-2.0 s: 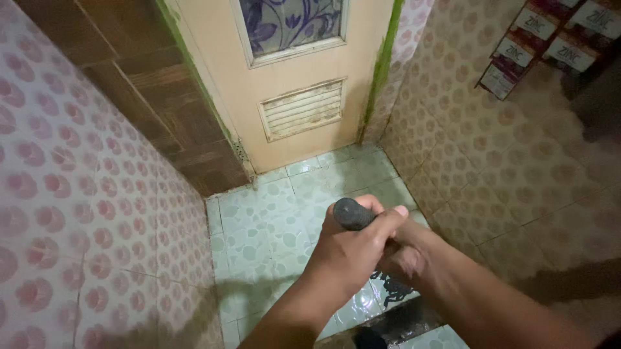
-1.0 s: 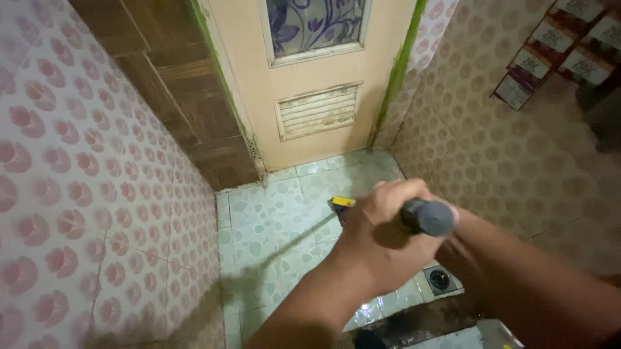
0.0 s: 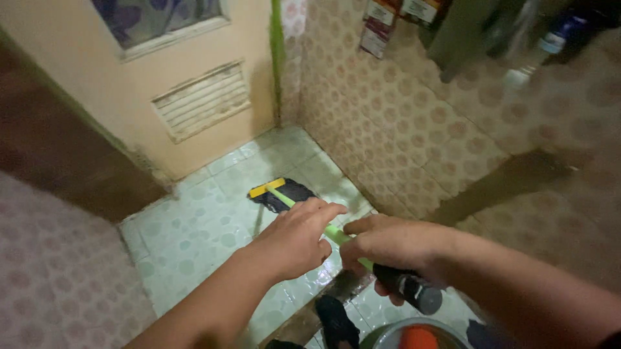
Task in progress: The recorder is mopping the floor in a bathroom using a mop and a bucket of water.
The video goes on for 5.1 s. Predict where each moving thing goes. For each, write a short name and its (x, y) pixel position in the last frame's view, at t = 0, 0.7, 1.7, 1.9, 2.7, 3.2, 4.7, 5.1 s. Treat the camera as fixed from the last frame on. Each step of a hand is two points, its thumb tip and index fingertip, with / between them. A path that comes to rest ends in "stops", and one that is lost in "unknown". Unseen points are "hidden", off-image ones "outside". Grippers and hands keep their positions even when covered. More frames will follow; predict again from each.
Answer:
string mop with green handle: (330, 231) (364, 223) (326, 166) (323, 166) (383, 210) (433, 245) (385, 153) (384, 149)
left hand: (324, 247)/(342, 210) (423, 290)/(419, 277) (351, 208)/(357, 186) (341, 210)/(356, 185) (419, 276)/(429, 239) (472, 330)/(483, 287) (393, 193)/(403, 177) (393, 186)/(401, 168)
right hand: (348, 262)/(347, 261) (454, 310)/(434, 297) (378, 222)/(364, 210) (389, 225)/(363, 203) (443, 274)/(437, 263) (496, 324)/(498, 326) (413, 193)/(410, 196) (411, 179)/(404, 180)

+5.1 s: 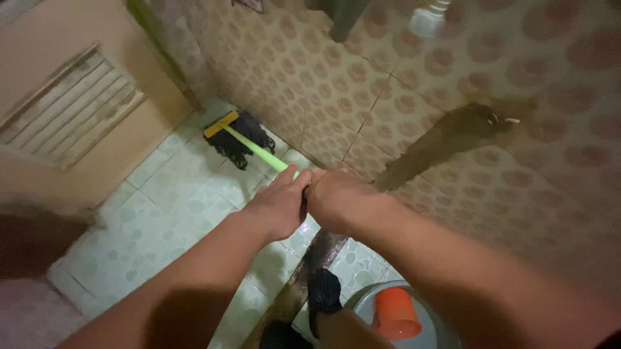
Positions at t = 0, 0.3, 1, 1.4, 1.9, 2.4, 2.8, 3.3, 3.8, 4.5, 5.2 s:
string mop with green handle: (274, 161) (301, 182) (362, 251) (328, 239) (273, 216) (272, 206) (343, 241) (372, 308) (290, 308) (216, 226) (262, 270)
left hand: (301, 205)/(309, 174) (335, 228)/(344, 206) (420, 327)/(420, 309) (370, 294)/(375, 276) (316, 255)/(322, 222) (308, 253)/(317, 222) (398, 312)/(401, 280) outside outside/(357, 341) (249, 286)/(264, 234) (325, 345)/(331, 290)
right hand: (312, 199)/(308, 197) (366, 239)/(364, 237) (437, 329)/(453, 342) (397, 312)/(390, 304) (322, 259)/(340, 263) (329, 247)/(337, 246) (419, 313)/(420, 315) outside outside (269, 248)/(284, 243) (360, 330)/(366, 320)

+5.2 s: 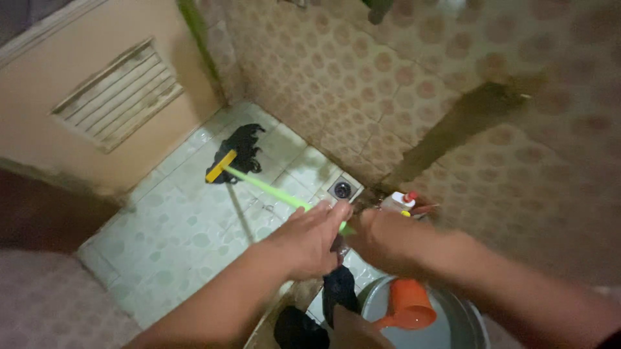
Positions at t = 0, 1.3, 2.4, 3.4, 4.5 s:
string mop with green handle: (287, 198) (206, 209) (273, 229) (256, 245) (248, 219)
left hand: (335, 259)/(343, 218) (242, 253)/(250, 216) (329, 289)/(344, 270) (303, 292)/(311, 265) (284, 271)/(291, 230)
right hand: (364, 251)/(368, 248) (253, 228)/(275, 238) (341, 290)/(361, 305) (303, 293)/(337, 299) (309, 257)/(318, 259)

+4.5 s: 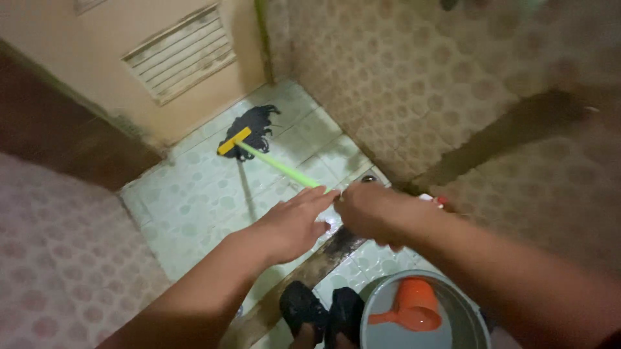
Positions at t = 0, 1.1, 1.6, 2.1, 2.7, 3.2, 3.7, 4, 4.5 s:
string mop with green handle: (293, 174) (337, 184) (266, 158) (249, 154) (295, 195) (306, 209) (240, 170) (228, 139) (235, 137)
left hand: (321, 228)/(332, 191) (387, 232)/(379, 218) (290, 198)/(307, 164) (274, 199)/(284, 163) (346, 247)/(348, 223) (356, 265)/(354, 245) (277, 209)/(289, 176) (259, 183)/(264, 151) (259, 185)/(268, 144)
right hand: (347, 219)/(354, 224) (419, 249)/(414, 242) (367, 215)/(340, 189) (284, 170)/(302, 193) (368, 262)/(365, 258) (376, 282)/(381, 280) (312, 218)/(326, 228) (275, 171)/(289, 179) (318, 182)/(306, 167)

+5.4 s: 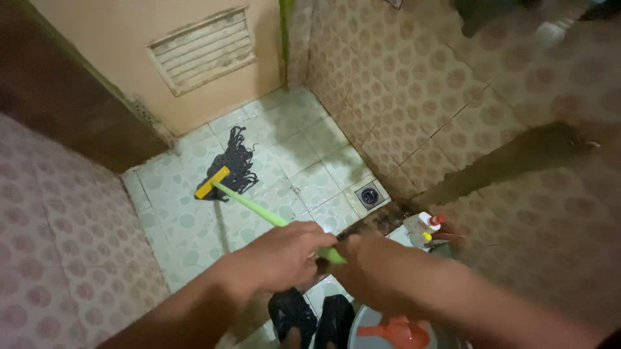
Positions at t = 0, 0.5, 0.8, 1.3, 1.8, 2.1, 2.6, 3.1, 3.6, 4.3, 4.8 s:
string mop with green handle: (274, 219) (244, 201) (231, 194) (235, 209) (246, 225) (247, 227) (219, 220) (208, 194) (229, 202) (330, 246) (324, 259)
left hand: (312, 267)/(332, 252) (281, 239)/(290, 216) (272, 231)/(274, 205) (279, 251)/(285, 230) (304, 270)/(310, 245) (305, 273)/(314, 245) (274, 257)/(280, 229) (248, 237)/(254, 207) (279, 256)/(288, 219) (387, 287)/(391, 267) (386, 305)/(388, 292)
right hand: (350, 282)/(348, 274) (337, 259)/(335, 250) (283, 228)/(295, 238) (301, 259)/(302, 258) (317, 270)/(328, 263) (312, 271)/(330, 264) (305, 266)/(288, 261) (277, 242)/(281, 236) (282, 236)/(300, 250) (425, 304)/(417, 295) (406, 319)/(410, 318)

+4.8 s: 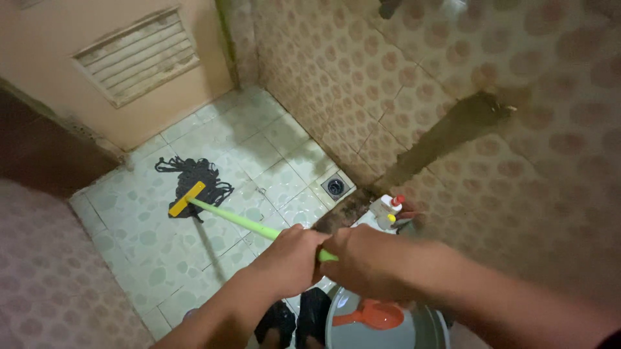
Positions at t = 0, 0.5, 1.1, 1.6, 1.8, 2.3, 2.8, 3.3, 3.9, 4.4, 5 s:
string mop with green handle: (257, 228) (185, 253) (139, 260) (203, 251) (242, 232) (309, 201) (300, 200) (244, 203) (216, 227) (181, 156) (186, 182)
left hand: (326, 267)/(329, 255) (256, 294)/(257, 279) (197, 292)/(191, 281) (254, 279)/(245, 272) (279, 273)/(275, 262) (327, 239)/(331, 230) (317, 251)/(322, 236) (265, 251)/(276, 234) (245, 273)/(250, 257) (199, 191)/(205, 164) (205, 229)/(211, 189)
right hand: (333, 274)/(342, 274) (245, 293)/(263, 287) (186, 309)/(195, 313) (248, 282)/(246, 287) (282, 271)/(290, 280) (333, 240)/(337, 253) (319, 250)/(317, 256) (267, 251)/(268, 258) (236, 274)/(231, 275) (192, 182)/(194, 199) (211, 204)/(217, 219)

